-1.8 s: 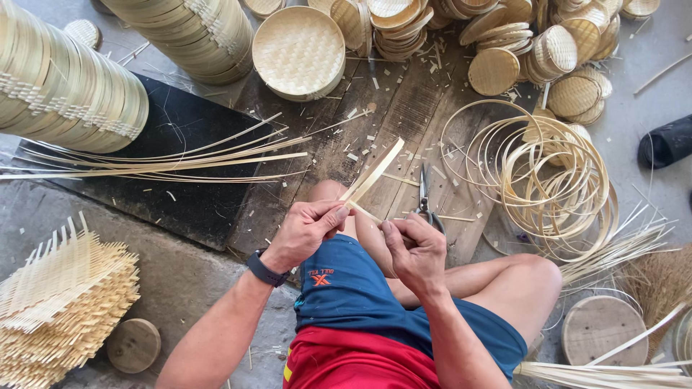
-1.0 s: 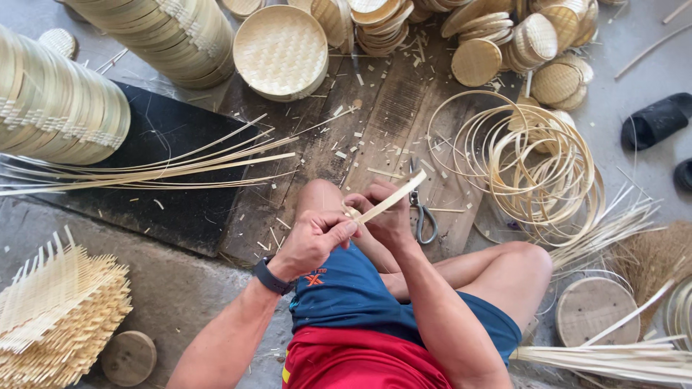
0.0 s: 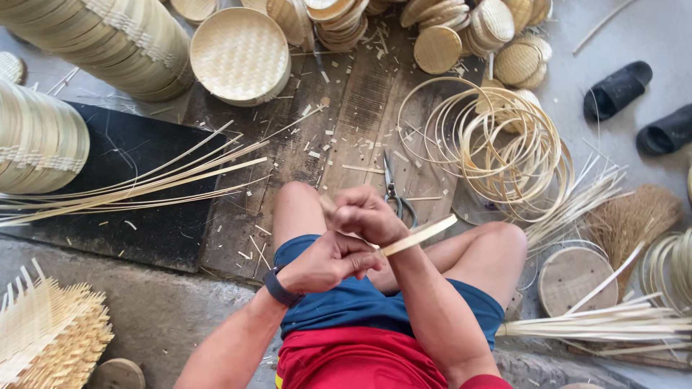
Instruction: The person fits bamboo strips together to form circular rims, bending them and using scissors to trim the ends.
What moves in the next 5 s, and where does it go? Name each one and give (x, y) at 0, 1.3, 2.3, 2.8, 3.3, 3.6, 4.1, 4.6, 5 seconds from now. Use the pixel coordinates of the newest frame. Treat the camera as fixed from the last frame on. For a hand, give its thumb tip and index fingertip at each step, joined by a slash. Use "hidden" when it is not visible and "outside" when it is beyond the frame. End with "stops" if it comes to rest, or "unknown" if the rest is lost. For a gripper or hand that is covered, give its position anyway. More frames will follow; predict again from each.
bamboo strip hoop: (416, 236) (336, 178) (334, 274) (336, 283) (272, 229) (259, 237) (275, 253) (326, 205) (357, 211)
left hand: (370, 257)/(377, 262) (337, 217)/(346, 200) (299, 211)/(303, 211) (312, 207)/(306, 214) (307, 203)/(311, 204) (322, 211)/(327, 210) (326, 199)/(333, 214) (267, 167)/(263, 169) (318, 211)/(320, 200)
right hand: (347, 209)/(347, 216) (345, 235)/(349, 228) (304, 199)/(305, 197) (311, 199)/(313, 193) (347, 203)/(336, 196) (340, 216)/(336, 211) (337, 210)/(341, 212) (418, 185)/(403, 187) (330, 202)/(327, 218)

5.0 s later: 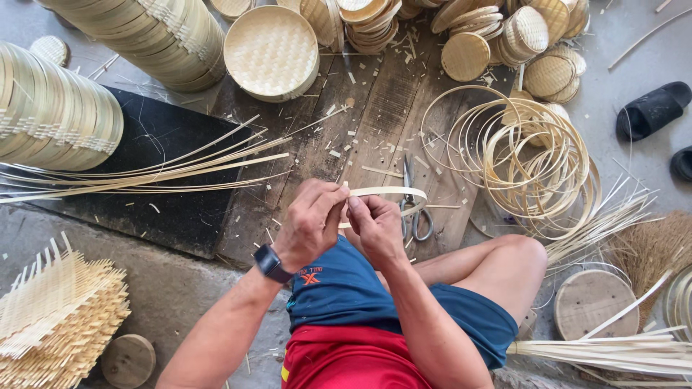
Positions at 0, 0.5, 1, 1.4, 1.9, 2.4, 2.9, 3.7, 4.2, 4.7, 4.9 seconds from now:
bamboo strip hoop: (381, 206) (389, 197) (321, 163) (323, 150) (356, 167) (328, 179) (357, 221) (398, 259) (389, 237) (390, 230) (386, 231)
metal scissors: (410, 202) (410, 202) (408, 197) (402, 213) (376, 235) (400, 202) stops
left hand: (342, 202)/(346, 192) (349, 206)/(350, 192) (307, 179)/(312, 172) (308, 180)/(311, 173) (333, 190)/(336, 184) (284, 181)/(285, 184) (324, 173)/(328, 186) (359, 153)/(349, 198) (338, 180)/(345, 205) (330, 177)/(324, 205) (327, 180)/(333, 202)
right hand: (353, 196)/(348, 212) (369, 224)/(378, 237) (397, 226)/(420, 213) (389, 242)/(401, 234) (369, 261)/(392, 253) (386, 224)/(413, 220) (426, 175)/(440, 160) (357, 197)/(367, 195) (393, 176)/(404, 178) (410, 177)/(415, 168) (440, 171)/(422, 184)

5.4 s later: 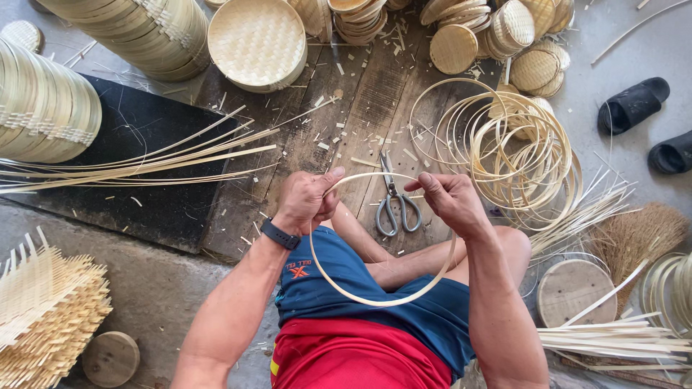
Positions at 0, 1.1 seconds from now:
bamboo strip hoop: (383, 238) (401, 205)
left hand: (338, 169)/(328, 195) (328, 164)/(337, 164)
right hand: (421, 177)/(407, 192) (470, 208)/(460, 205)

